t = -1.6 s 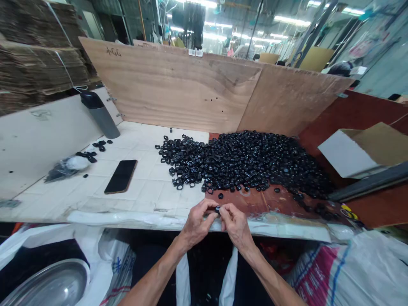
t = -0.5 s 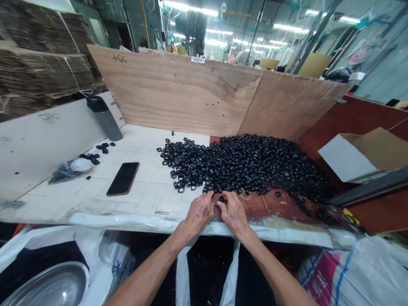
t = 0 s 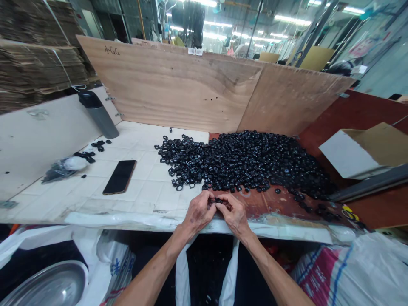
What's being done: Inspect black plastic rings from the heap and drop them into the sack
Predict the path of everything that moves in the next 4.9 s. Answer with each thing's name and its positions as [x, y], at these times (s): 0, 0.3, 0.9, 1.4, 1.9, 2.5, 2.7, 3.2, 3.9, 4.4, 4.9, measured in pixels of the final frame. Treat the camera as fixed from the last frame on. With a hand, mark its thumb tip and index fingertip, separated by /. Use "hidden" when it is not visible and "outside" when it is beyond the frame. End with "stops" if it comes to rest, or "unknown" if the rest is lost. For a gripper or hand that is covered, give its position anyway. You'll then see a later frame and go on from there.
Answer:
black plastic ring: [217, 201] [215, 199] [216, 202] [215, 203] [216, 203] [217, 211] [216, 213] [216, 222] hidden hidden hidden
left hand: [213, 204]/[215, 200] [216, 203]/[215, 196] [217, 207]/[217, 200] [217, 206]/[218, 201] [216, 206]/[218, 201] [217, 215]/[217, 209] [216, 218]/[217, 212] [213, 226]/[217, 221] [210, 230]/[208, 226] [205, 193]/[205, 189] [209, 209]/[212, 203]
right hand: [219, 203]/[217, 201] [221, 203]/[215, 197] [219, 203]/[217, 202] [221, 203]/[220, 214] [220, 206]/[220, 207] [222, 214]/[220, 211] [221, 213]/[218, 216] [219, 215]/[220, 228] [219, 212]/[221, 215] [221, 194]/[217, 189] [224, 203]/[222, 202]

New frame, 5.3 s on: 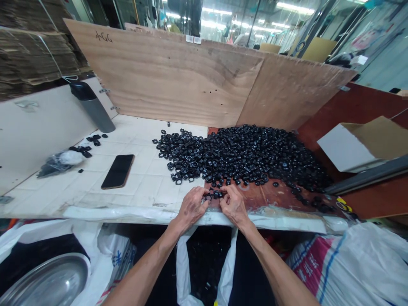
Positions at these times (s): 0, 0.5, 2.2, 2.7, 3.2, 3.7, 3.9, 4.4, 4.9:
black plastic ring: [222, 194] [223, 194] hidden hidden [208, 198] stops

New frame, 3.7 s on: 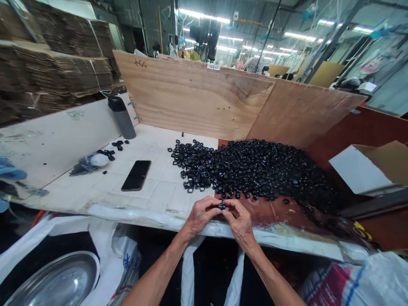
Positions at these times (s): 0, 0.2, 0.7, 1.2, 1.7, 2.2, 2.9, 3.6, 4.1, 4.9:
left hand: [222, 210]/[224, 205] [222, 211]/[225, 205] [222, 210]/[225, 205] [223, 212]/[225, 208] [220, 210]/[222, 207] [221, 209]/[222, 208] [221, 208]/[222, 207] [225, 227]/[224, 225] [219, 209]/[223, 205] [222, 208]/[222, 202]
right hand: [225, 209]/[224, 204] [226, 206]/[225, 201] [225, 207]/[222, 212] [225, 208]/[226, 219] [225, 211]/[218, 207] [224, 205]/[223, 216] [224, 210]/[224, 213] [229, 219]/[231, 223] [232, 207]/[230, 203] [233, 207]/[233, 200]

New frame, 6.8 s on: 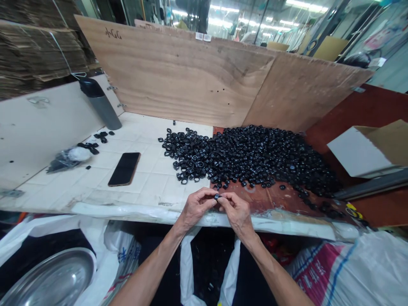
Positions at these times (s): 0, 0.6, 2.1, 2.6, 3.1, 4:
black plastic ring: [217, 196] [217, 198] [218, 199] [218, 227] hidden hidden
left hand: [217, 201]/[218, 195] [218, 201]/[218, 196] [218, 202]/[219, 197] [218, 225]/[220, 223] [215, 192]/[217, 187] [224, 196]/[225, 190]
right hand: [220, 198]/[219, 198] [221, 202]/[220, 198] [220, 205]/[220, 201] [223, 217]/[227, 224] [228, 191]/[226, 190] [228, 195]/[228, 194]

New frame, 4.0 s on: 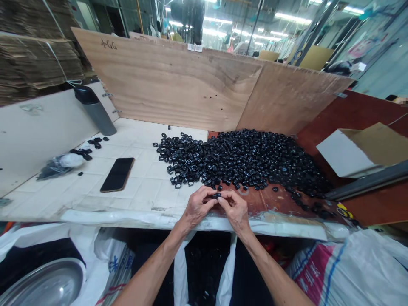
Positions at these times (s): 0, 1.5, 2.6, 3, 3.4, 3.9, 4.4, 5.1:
black plastic ring: [216, 196] [218, 198] [212, 222] hidden hidden hidden hidden hidden
left hand: [216, 200]/[218, 194] [218, 201]/[221, 195] [212, 227]/[214, 223] [200, 231]/[197, 218] [203, 195]/[186, 174] [203, 206]/[198, 191] [210, 202]/[211, 196] [213, 205]/[213, 201]
right hand: [220, 198]/[221, 198] [221, 201]/[221, 199] [216, 222]/[216, 225] [217, 222]/[220, 233] [220, 194]/[221, 183] [221, 197]/[219, 191] [221, 199]/[221, 194] [218, 203]/[214, 199]

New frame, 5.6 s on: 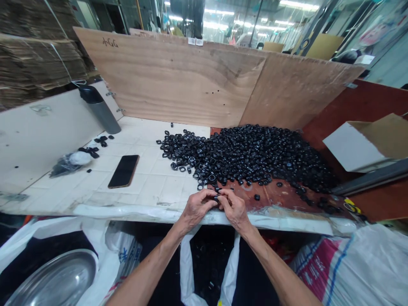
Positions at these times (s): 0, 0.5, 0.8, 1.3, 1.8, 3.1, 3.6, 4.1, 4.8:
black plastic ring: [257, 197] [268, 202] stops
right hand: [220, 199]/[218, 194] [220, 200]/[221, 210] [223, 205]/[223, 205] [221, 270]/[218, 271] [211, 292]/[207, 291] [223, 196]/[223, 191] [218, 197]/[215, 196] [218, 199]/[215, 195] [218, 201]/[218, 201]

